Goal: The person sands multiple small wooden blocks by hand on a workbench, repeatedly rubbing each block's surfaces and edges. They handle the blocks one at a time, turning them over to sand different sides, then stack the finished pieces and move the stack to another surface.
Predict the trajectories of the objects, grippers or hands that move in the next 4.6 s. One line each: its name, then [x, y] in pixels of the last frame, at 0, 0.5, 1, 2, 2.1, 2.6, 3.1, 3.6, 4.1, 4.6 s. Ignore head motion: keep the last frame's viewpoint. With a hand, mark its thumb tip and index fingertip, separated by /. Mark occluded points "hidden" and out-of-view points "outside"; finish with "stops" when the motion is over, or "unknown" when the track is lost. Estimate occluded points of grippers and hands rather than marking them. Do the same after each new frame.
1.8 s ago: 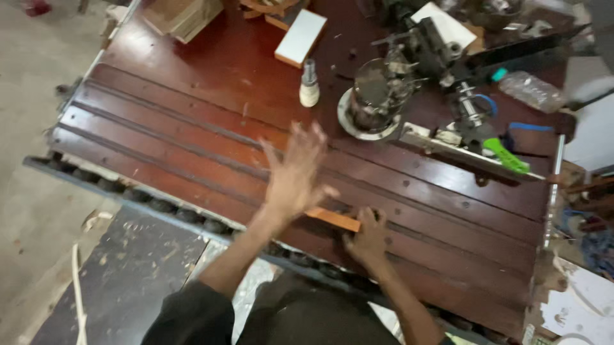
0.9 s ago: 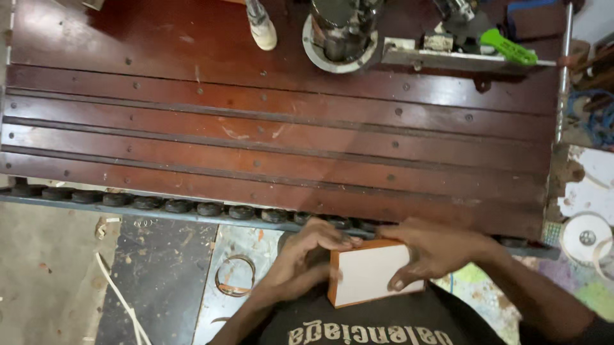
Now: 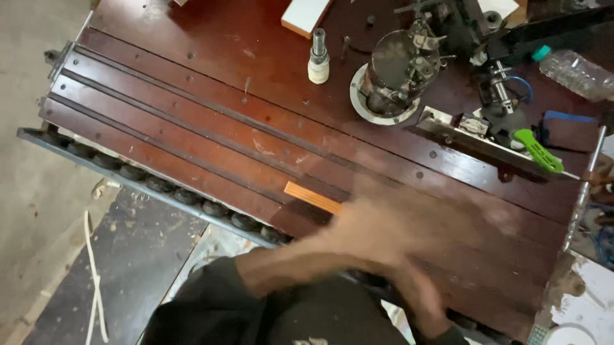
white block with orange edges: [323, 202] [319, 201] [317, 194] [313, 182] [317, 181] [323, 176] [307, 176] [327, 172] [313, 176] [315, 191]
left hand: [407, 267]/[437, 201] [415, 238]/[424, 180] [427, 237]/[444, 152] [378, 183]/[372, 136] [400, 211]/[409, 160] [400, 201]/[391, 151] [396, 195]/[401, 148] [406, 214]/[413, 159] [337, 143]/[336, 111] [392, 220]/[398, 173]
right hand: [350, 225]/[358, 203] [366, 181]/[403, 170] [341, 215]/[348, 199] [339, 193]/[346, 181] [343, 195]/[349, 183] [347, 193]/[358, 184] [336, 200]/[345, 186] [331, 195]/[338, 185] [317, 188]/[323, 179] [334, 202]/[345, 190]

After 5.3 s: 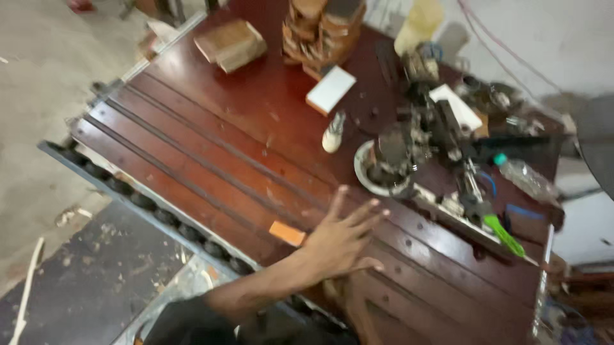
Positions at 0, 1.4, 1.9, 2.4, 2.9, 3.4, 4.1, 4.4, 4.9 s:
white block with orange edges: [291, 236] outside [377, 103] [342, 99] stops
brown wood-grain block: [224, 39] [224, 39] [224, 39] [212, 41] [214, 137] [319, 197] [354, 204] [361, 209] [345, 191]
left hand: [377, 268]/[360, 235] [292, 302]/[289, 304] [223, 166]/[220, 159] [227, 70]/[204, 43] [269, 233]/[258, 216] [278, 196]/[276, 181] [334, 212]/[329, 194] [342, 220]/[335, 205] [318, 182]/[313, 168]
right hand: [329, 261]/[341, 247] outside/[301, 330] [375, 83]/[392, 74] [327, 84]/[343, 42] [225, 187]/[239, 141] [319, 223]/[327, 200] [338, 223]/[355, 197] [347, 222]/[361, 202] [327, 202]/[335, 187]

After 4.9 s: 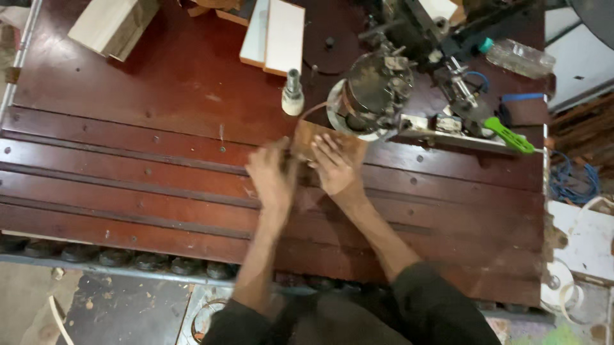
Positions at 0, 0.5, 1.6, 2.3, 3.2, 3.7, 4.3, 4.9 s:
brown wood-grain block: [328, 148] [265, 146] [261, 132] [319, 189] [321, 206] [320, 201] [363, 228] [351, 235]
left hand: [294, 146]/[282, 132] [244, 140]/[244, 131] [257, 134]/[214, 128] [325, 183]/[297, 162] [304, 157]/[349, 153] [208, 210]/[240, 177] [311, 199]/[365, 182] [337, 186]/[342, 157]
right hand: [313, 163]/[315, 144] [261, 169]/[250, 155] [317, 215]/[301, 197] [321, 219]/[335, 196] [344, 220]/[357, 216] [318, 208]/[332, 183] [389, 226]/[360, 216] [378, 226]/[348, 220]

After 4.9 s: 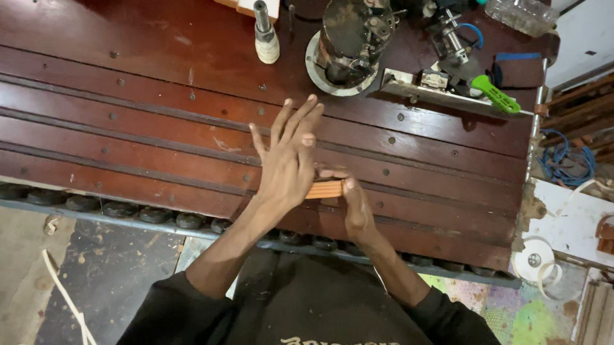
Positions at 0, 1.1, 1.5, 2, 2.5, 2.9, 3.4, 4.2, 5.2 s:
brown wood-grain block: [321, 191] [320, 181] [319, 177] [295, 159] [296, 176] [283, 183] [315, 185] [268, 184] [292, 196]
left hand: [305, 134]/[316, 107] [408, 208]/[406, 101] [286, 134]/[266, 69] [384, 174]/[368, 108] [298, 187]/[263, 26] [401, 219]/[412, 149] [343, 153]/[329, 100] [355, 187]/[348, 136] [314, 175]/[323, 129]
right hand: [349, 182]/[321, 176] [302, 189]/[304, 166] [367, 190]/[378, 141] [312, 178]/[312, 154] [304, 187]/[318, 169] [312, 200]/[318, 180] [304, 192]/[313, 175] [298, 211]/[301, 184] [312, 202]/[315, 171]

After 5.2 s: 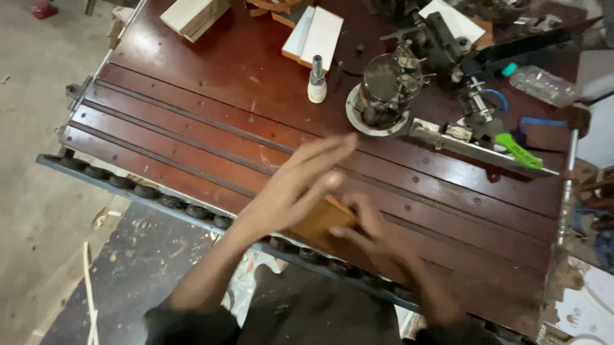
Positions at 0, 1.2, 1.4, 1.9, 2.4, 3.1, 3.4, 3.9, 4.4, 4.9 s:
brown wood-grain block: [319, 220] [361, 307] [361, 313] [354, 303] [362, 325] [371, 294] [364, 327] [365, 318] [340, 328] [345, 322]
left hand: [341, 190]/[354, 156] [339, 334]/[347, 242] [343, 273]/[345, 257] [304, 344]/[352, 243] [322, 289]/[324, 287] [348, 277]/[343, 255] [324, 325]/[354, 284] outside [331, 318]/[328, 306] outside/[330, 300]
right hand: [336, 230]/[343, 202] [357, 284]/[361, 251] [360, 297]/[369, 261] [375, 315]/[361, 286] [391, 328]/[379, 278] [374, 268]/[378, 245] [344, 334]/[343, 255] [352, 333]/[350, 254] outside/[333, 250] outside/[333, 256]

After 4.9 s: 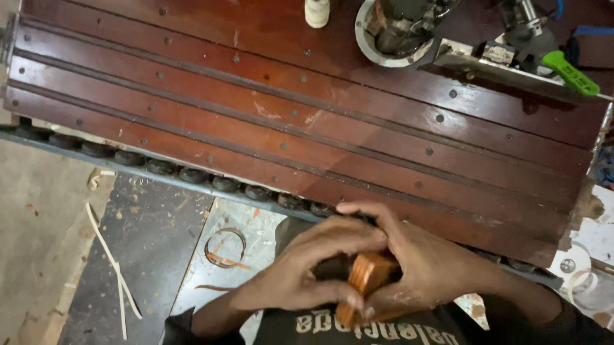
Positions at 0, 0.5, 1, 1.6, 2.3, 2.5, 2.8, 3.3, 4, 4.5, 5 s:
brown wood-grain block: [374, 283] [409, 257] [398, 224] [346, 179] [327, 151] [324, 146] [335, 136] outside outside stops
pale cream wooden block: hidden hidden outside outside outside outside outside outside outside [204, 52] [257, 90]
left hand: [348, 319]/[357, 263] [366, 306]/[376, 219] [358, 206]/[363, 185] [320, 145]/[324, 157] outside outside outside [272, 1]/outside outside [199, 17]/[179, 10] [219, 149]/[196, 80]
right hand: [376, 313]/[352, 210] [416, 224]/[416, 195] [382, 229]/[371, 190] [365, 182]/[375, 166] [335, 166]/[344, 130] [339, 147]/[349, 116] [351, 137]/[356, 112] [309, 97]/[313, 79] [296, 137]/[300, 117] [264, 94]/[285, 34] [267, 110]/[285, 40]

